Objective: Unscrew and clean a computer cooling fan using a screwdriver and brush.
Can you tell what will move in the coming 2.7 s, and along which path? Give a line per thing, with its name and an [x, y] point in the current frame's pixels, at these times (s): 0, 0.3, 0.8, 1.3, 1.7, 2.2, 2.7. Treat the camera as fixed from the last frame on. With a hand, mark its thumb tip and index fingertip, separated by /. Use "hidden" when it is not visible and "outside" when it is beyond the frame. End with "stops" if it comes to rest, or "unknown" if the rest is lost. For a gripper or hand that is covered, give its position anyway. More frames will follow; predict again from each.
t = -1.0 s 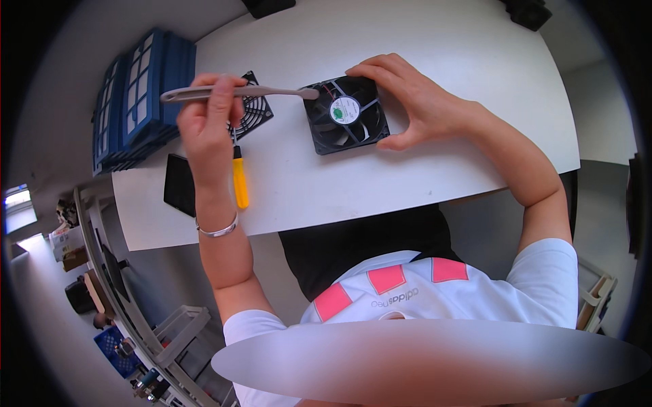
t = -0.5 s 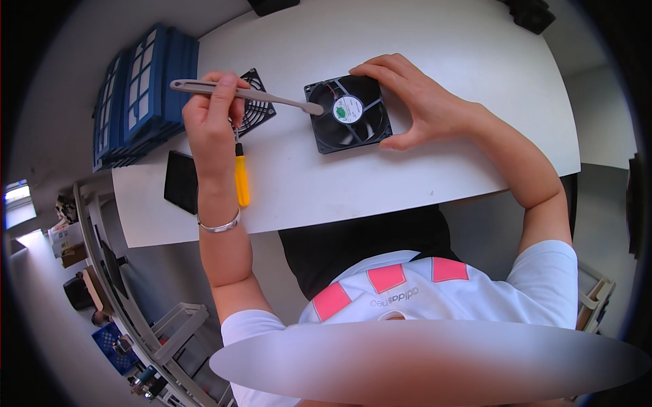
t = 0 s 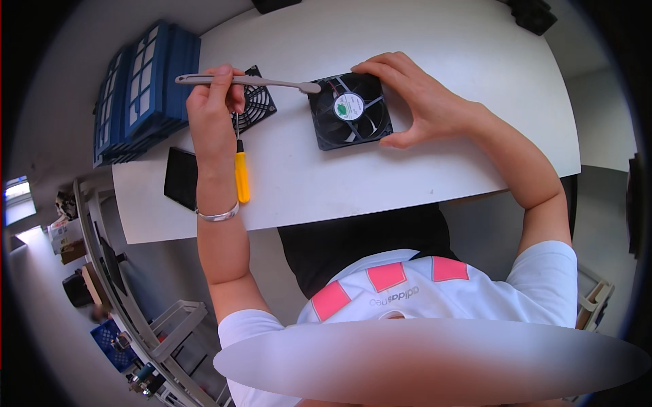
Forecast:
gray toothbrush: [249, 80] [255, 86] [266, 88] [271, 89] [270, 92] [274, 97] [277, 101]
black computer cooling fan: [349, 109] [352, 103] [355, 120] [364, 134] [368, 136] [369, 133] [369, 125]
left hand: [222, 65]/[241, 77] [230, 66]/[247, 80] [250, 70]/[266, 83] [255, 69]/[269, 83] [252, 73]/[269, 89] [263, 77]/[275, 92] [261, 77]/[274, 93]
right hand: [390, 136]/[357, 69] [387, 141]/[367, 69] [395, 169]/[344, 85] [393, 169]/[348, 94] [391, 171]/[350, 98] [390, 168]/[351, 93] [388, 156]/[356, 86]

